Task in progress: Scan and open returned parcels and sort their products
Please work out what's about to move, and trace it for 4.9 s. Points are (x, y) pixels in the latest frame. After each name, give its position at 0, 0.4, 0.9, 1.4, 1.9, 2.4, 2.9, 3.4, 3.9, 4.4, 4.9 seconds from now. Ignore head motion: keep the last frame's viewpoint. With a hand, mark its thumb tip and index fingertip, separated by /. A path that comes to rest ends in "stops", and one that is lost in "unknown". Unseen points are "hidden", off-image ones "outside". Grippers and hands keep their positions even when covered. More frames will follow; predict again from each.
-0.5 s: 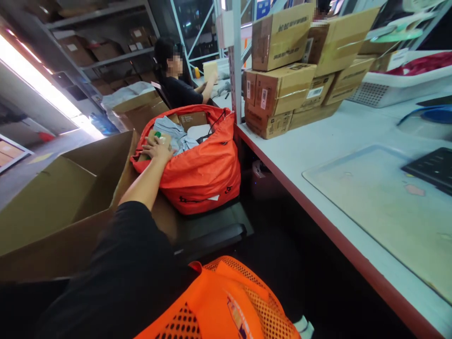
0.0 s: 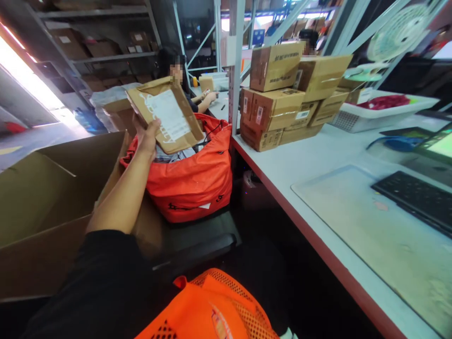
small taped cardboard parcel: (166, 115) (360, 188) (416, 230) (423, 228) (420, 229) (403, 225) (411, 228) (429, 223) (407, 233) (401, 229) (401, 233)
left hand: (161, 117)/(151, 107) (336, 202)/(309, 151) (376, 258)/(352, 193) (377, 265)/(348, 194) (375, 263)/(347, 196) (368, 258)/(344, 196) (368, 256)/(346, 196) (371, 239)/(364, 185) (349, 225)/(406, 205) stops

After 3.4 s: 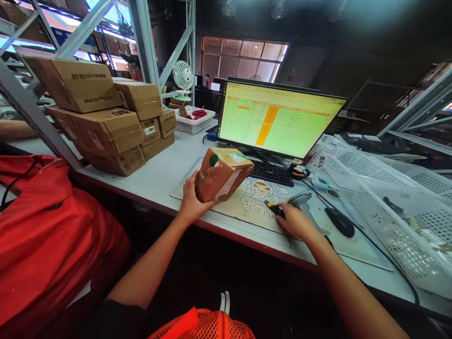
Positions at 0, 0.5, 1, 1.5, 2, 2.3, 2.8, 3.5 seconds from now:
small taped cardboard parcel: (224, 175) (220, 186) (219, 185) (220, 187) (211, 185) (211, 193) (216, 186) (219, 187)
black and yellow utility knife: (278, 211) (264, 195) (261, 196) (266, 201) (276, 215) (282, 215) (271, 206) (264, 210)
left hand: (215, 198)/(198, 169) (202, 199)/(214, 171) (201, 195)/(214, 170) (202, 197)/(215, 171) (214, 178)/(206, 165) (229, 174)/(230, 159) (218, 161)/(205, 159) (215, 161)/(203, 161)
right hand: (276, 214)/(276, 207) (262, 186)/(254, 176) (254, 187)/(248, 174) (258, 193)/(249, 178) (265, 206)/(259, 190) (270, 208)/(269, 190) (261, 197)/(261, 181) (256, 203)/(254, 185)

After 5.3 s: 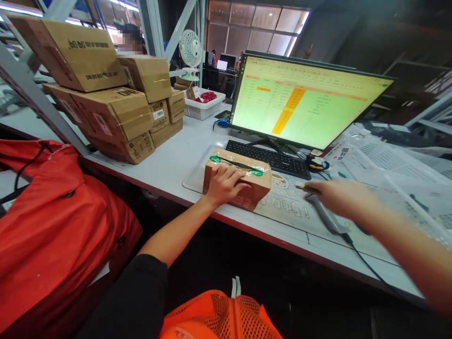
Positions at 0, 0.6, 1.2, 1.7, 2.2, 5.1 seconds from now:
black and yellow utility knife: (311, 190) (315, 221) stops
white product box: hidden hidden hidden (247, 169) (244, 172) (234, 173)
left hand: (248, 182)/(246, 174) (248, 182)/(244, 175) (246, 178)/(246, 164) (243, 178)/(245, 169) (243, 180)/(237, 169) (234, 189)/(226, 179)
right hand: (310, 188)/(307, 185) (251, 158)/(249, 156) (248, 153)/(257, 162) (249, 153)/(257, 161) (291, 159)/(277, 165) (362, 221)/(366, 210)

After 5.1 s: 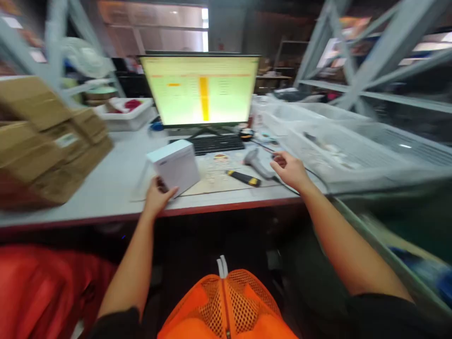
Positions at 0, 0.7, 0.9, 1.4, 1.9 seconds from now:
grey barcode scanner: (257, 163) (242, 164) (225, 191) (249, 153) (251, 155)
left hand: (179, 182)/(169, 176) (176, 188)/(164, 177) (177, 189)/(165, 178) (161, 175)/(134, 158) (169, 184)/(151, 175)
right hand: (269, 161)/(270, 153) (242, 174)/(248, 173) (232, 198)/(221, 188) (246, 161)/(251, 159) (245, 147)/(251, 143)

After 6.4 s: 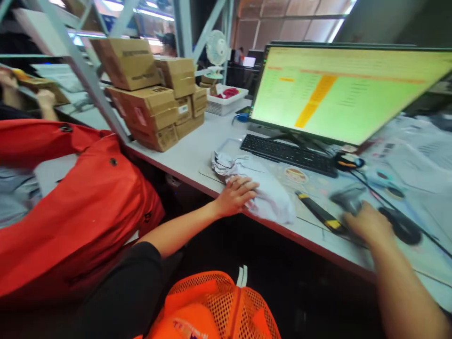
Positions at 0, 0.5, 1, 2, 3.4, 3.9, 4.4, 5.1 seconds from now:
grey barcode scanner: (350, 202) (390, 156) (380, 163) hidden (330, 215) (341, 188) hidden hidden
crumpled pale grey mailer bag: (256, 186) (269, 178) (259, 189) (268, 200) (254, 195) (254, 190) (252, 187) (250, 186)
left hand: (246, 200)/(253, 198) (249, 180)/(257, 174) (269, 211)/(273, 200) (250, 193)/(244, 191) (233, 208)/(244, 182) (229, 197)/(233, 177) (224, 186)/(228, 179) (223, 186)/(224, 175)
right hand: (346, 210)/(349, 210) (373, 170)/(396, 185) (372, 181)/(394, 196) unknown

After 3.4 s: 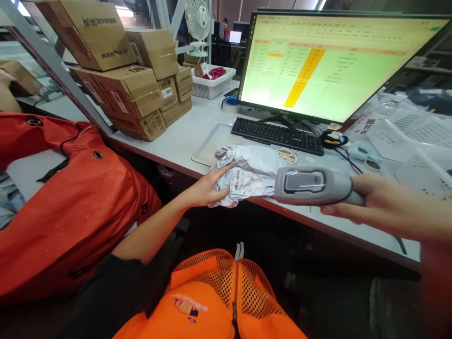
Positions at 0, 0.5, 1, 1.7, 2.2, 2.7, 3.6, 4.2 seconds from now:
grey barcode scanner: (316, 186) (327, 163) hidden hidden (343, 175) stops
black and yellow utility knife: (311, 185) (311, 185) (311, 185) (311, 185) (311, 185) (317, 187) (317, 179) (316, 189)
crumpled pale grey mailer bag: (247, 175) (247, 172) (245, 169) (243, 168) (239, 167) (240, 152) (248, 167) (237, 164)
left hand: (227, 190)/(237, 164) (223, 180)/(226, 161) (218, 170)/(221, 163) (217, 170)/(217, 159) (238, 181)/(255, 163) (221, 138)/(224, 144) (236, 151)/(235, 151) (259, 180)/(264, 174)
right hand: (316, 205)/(322, 204) (320, 171)/(327, 177) (311, 155)/(313, 149) (296, 144)/(296, 140) (289, 148)/(295, 144) (292, 173)/(295, 167) (313, 180)/(313, 174) unknown

